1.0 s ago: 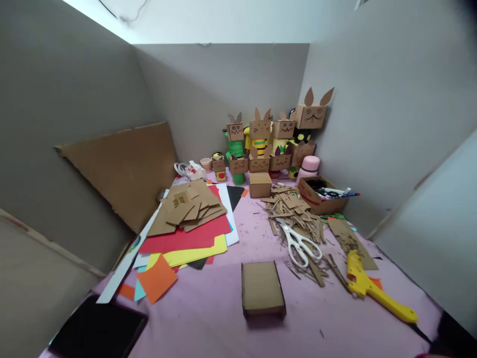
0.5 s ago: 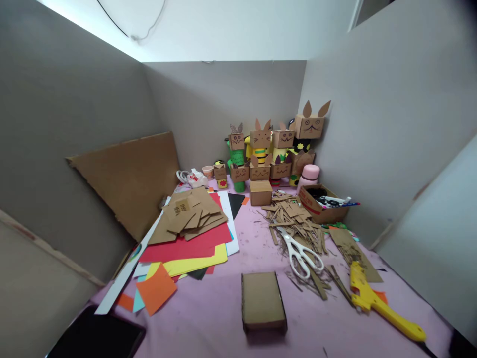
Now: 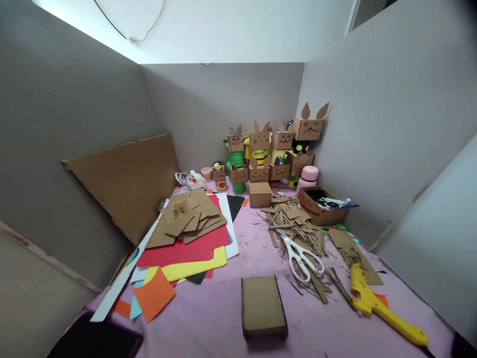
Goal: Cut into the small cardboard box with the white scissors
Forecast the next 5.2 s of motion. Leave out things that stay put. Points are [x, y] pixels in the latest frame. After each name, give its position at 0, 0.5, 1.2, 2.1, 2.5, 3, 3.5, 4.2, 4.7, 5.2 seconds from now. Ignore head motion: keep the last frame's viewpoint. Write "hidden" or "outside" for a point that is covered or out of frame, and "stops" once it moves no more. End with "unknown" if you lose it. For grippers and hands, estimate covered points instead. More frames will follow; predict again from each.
small cardboard box: [263, 307] [263, 307] [259, 301] [227, 288] [234, 271] [238, 267] [242, 263] [248, 225] [241, 226] [243, 229]
white scissors: [298, 256] [298, 256] [298, 256] [290, 252] [291, 253] hidden hidden [278, 216] [286, 216] [286, 215]

